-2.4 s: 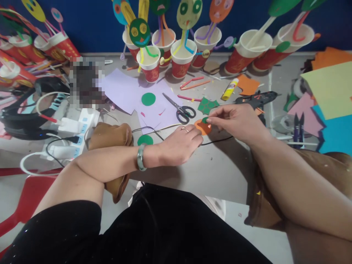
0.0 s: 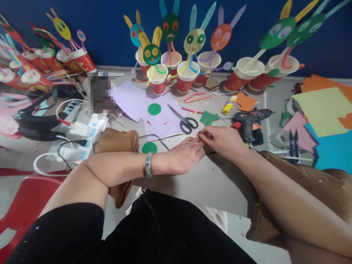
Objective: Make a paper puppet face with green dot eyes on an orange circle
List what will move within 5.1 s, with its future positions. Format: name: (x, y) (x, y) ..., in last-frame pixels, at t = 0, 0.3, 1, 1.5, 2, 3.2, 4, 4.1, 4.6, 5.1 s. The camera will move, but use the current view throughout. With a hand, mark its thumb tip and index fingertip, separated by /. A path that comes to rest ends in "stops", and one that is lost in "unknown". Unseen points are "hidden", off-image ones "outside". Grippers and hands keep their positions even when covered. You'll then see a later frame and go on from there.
small green paper dot: hidden hidden (204, 134) (214, 131) (209, 137) stops
left hand: (195, 156)/(198, 155) (194, 155)/(198, 154) (208, 130)/(205, 132) (201, 147)/(202, 140) (199, 160)/(200, 142) (198, 160)/(201, 142) (198, 161)/(201, 143) (200, 162)/(200, 144) (201, 163)/(204, 140) (202, 163)/(204, 140)
right hand: (201, 134)/(202, 137) (200, 134)/(201, 136) (202, 135)/(207, 134) (209, 131)/(220, 135) (205, 138)/(213, 139) (207, 138)/(214, 140) (207, 137)/(215, 138) (207, 137)/(215, 138) (209, 137)/(213, 140) (216, 142)/(211, 142)

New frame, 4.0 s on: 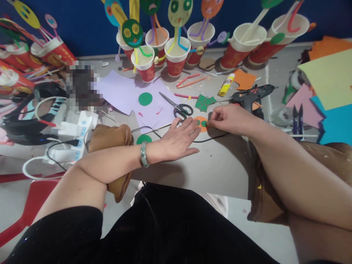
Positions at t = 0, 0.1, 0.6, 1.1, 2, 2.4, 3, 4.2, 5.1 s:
right hand: (204, 124)/(212, 124) (204, 123)/(213, 124) (206, 123)/(211, 125) (214, 128)/(209, 128) (214, 135)/(204, 127) (217, 138)/(203, 123) (216, 135)/(206, 128) (219, 131)/(209, 126) (214, 135)/(204, 129)

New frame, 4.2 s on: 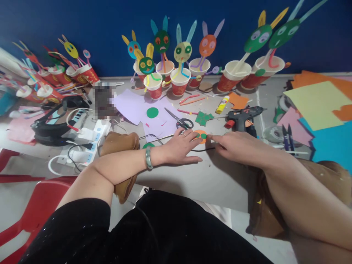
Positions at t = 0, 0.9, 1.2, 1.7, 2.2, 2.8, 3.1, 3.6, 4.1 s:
left hand: (201, 159)/(200, 142) (198, 157)/(195, 141) (197, 147)/(193, 138) (196, 155)/(196, 140) stops
right hand: (218, 144)/(208, 140) (213, 148)/(204, 141) (214, 146)/(203, 138) (213, 147)/(203, 139) (211, 145)/(205, 144) (212, 144)/(206, 143) stops

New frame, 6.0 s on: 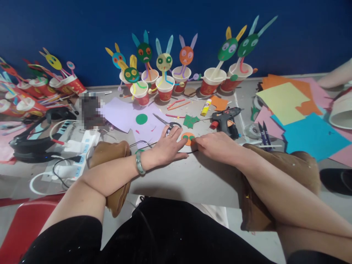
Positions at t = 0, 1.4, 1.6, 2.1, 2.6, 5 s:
black-handled scissors: (168, 125) (168, 125) (168, 125) (168, 125) (168, 125) outside
left hand: (187, 154)/(185, 140) (159, 101)/(159, 107) (160, 103)/(158, 108) (163, 102)/(161, 108) (164, 103)/(161, 109) (165, 108)/(165, 114)
right hand: (198, 144)/(197, 147) (178, 148)/(180, 150) (165, 164)/(169, 164) (154, 177)/(157, 164) (162, 170)/(162, 171) (324, 116)/(326, 119)

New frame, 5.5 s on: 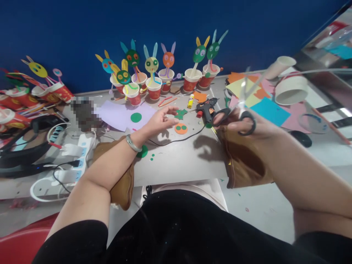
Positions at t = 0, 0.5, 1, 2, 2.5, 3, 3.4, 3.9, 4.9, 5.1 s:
black-handled scissors: (241, 105) (204, 105) (213, 108) (241, 124) (243, 127) (232, 133) (231, 133) (231, 135) (228, 139) (229, 138)
left hand: (179, 122)/(178, 110) (179, 124)/(179, 123) (172, 119)/(175, 116) (169, 132)/(173, 135) (166, 135)/(171, 137) stops
right hand: (220, 125)/(216, 123) (191, 128)/(191, 122) (200, 119)/(208, 117) (230, 130)/(235, 130) (232, 133)/(239, 134) (226, 138)/(234, 141) (227, 139)/(233, 142) (226, 141)/(230, 144) (223, 143)/(229, 147) (223, 143)/(229, 147)

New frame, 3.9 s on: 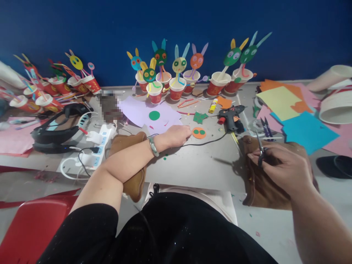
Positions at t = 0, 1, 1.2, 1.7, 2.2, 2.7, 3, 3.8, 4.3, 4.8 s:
black-handled scissors: (261, 148) (253, 152) (255, 152) (251, 155) (249, 154) (251, 157) (254, 160) (269, 165) (273, 168) (277, 171)
left hand: (184, 137)/(185, 140) (182, 137)/(185, 141) (183, 137)/(185, 141) (183, 137)/(185, 141) (183, 136)/(186, 139) (187, 134)/(187, 136) (197, 132)/(195, 133) (127, 113)/(122, 101) (166, 129)/(164, 121) (174, 136)/(169, 119)
right hand: (250, 153)/(254, 157) (246, 156)/(252, 161) (246, 156)/(253, 161) (244, 158)/(251, 163) (244, 159)/(249, 164) (244, 160)/(250, 166) (246, 164)/(250, 168) (260, 169)/(262, 171) (263, 173)/(267, 177) (264, 175)/(267, 178)

